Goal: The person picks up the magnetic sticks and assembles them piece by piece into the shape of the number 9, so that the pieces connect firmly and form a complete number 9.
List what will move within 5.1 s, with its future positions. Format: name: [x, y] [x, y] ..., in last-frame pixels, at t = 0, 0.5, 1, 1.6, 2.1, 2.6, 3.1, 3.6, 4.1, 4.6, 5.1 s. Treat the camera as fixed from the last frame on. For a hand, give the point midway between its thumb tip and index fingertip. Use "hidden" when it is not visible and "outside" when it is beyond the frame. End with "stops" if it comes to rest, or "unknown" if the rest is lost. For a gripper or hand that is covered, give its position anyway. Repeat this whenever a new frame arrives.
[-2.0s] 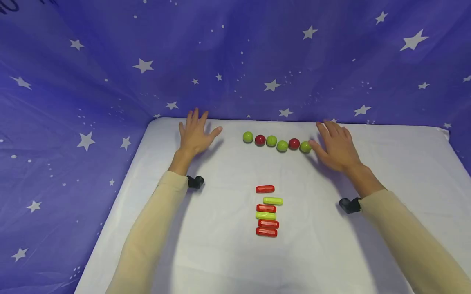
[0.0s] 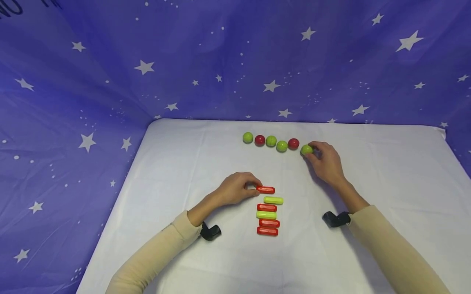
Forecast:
green magnetic ball: [306, 150] [293, 159] [283, 168] stops
red magnetic stick: [266, 189] [266, 190] [266, 191] [266, 191] [265, 190] [265, 190] [264, 186] [264, 176] [266, 171] [270, 168] [270, 168]
left hand: [259, 191] [259, 191] [259, 191] [259, 191] [260, 190] [260, 191] [260, 187] [259, 178] [261, 173] [265, 169] [264, 169]
right hand: [308, 149] [293, 160] [283, 169] stops

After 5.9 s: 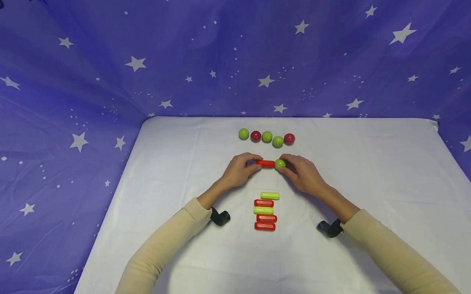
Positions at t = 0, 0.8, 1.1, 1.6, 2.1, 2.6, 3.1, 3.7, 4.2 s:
green magnetic ball: [244, 134] [244, 134] [244, 134] [244, 134] [244, 134] [244, 134] [243, 135] [241, 136] [240, 144]
left hand: [261, 164] [260, 163] [256, 159] [242, 141] [241, 131] [244, 133] [242, 134] [243, 135] [241, 141]

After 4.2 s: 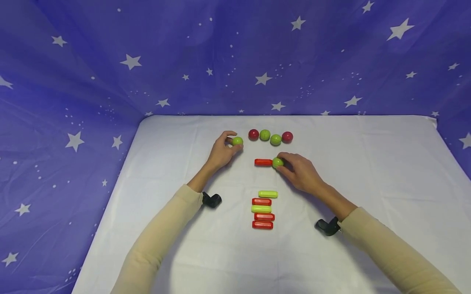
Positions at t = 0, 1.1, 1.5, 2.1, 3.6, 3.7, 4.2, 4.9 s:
green magnetic ball: [238, 142] [244, 161] [247, 163] stops
left hand: [238, 140] [246, 161] [249, 164] [250, 162] [247, 164] [248, 166] [267, 189] [261, 190]

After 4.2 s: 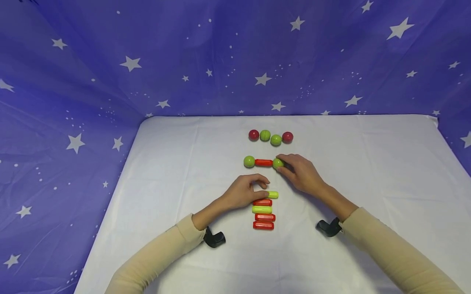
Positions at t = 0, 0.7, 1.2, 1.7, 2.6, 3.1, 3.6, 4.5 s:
yellow magnetic stick: [269, 194] [264, 191] [244, 180] [244, 178] [247, 177] stops
left hand: [267, 190] [262, 190] [243, 180] [246, 180] [247, 173] stops

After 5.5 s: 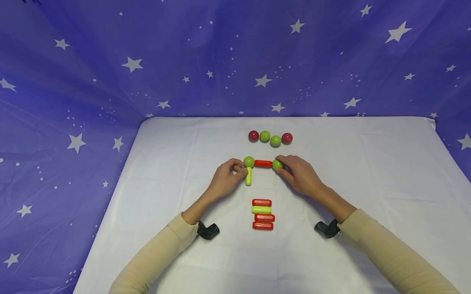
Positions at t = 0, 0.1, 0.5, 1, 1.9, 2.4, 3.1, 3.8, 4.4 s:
red magnetic ball: [253, 136] [253, 136] [253, 136] [253, 136] [253, 135] [252, 135] [249, 137] [242, 146] [246, 161]
left hand: [245, 169] [245, 167] [245, 149] [251, 133] [254, 134] [252, 134] [249, 136] [242, 145] [247, 161]

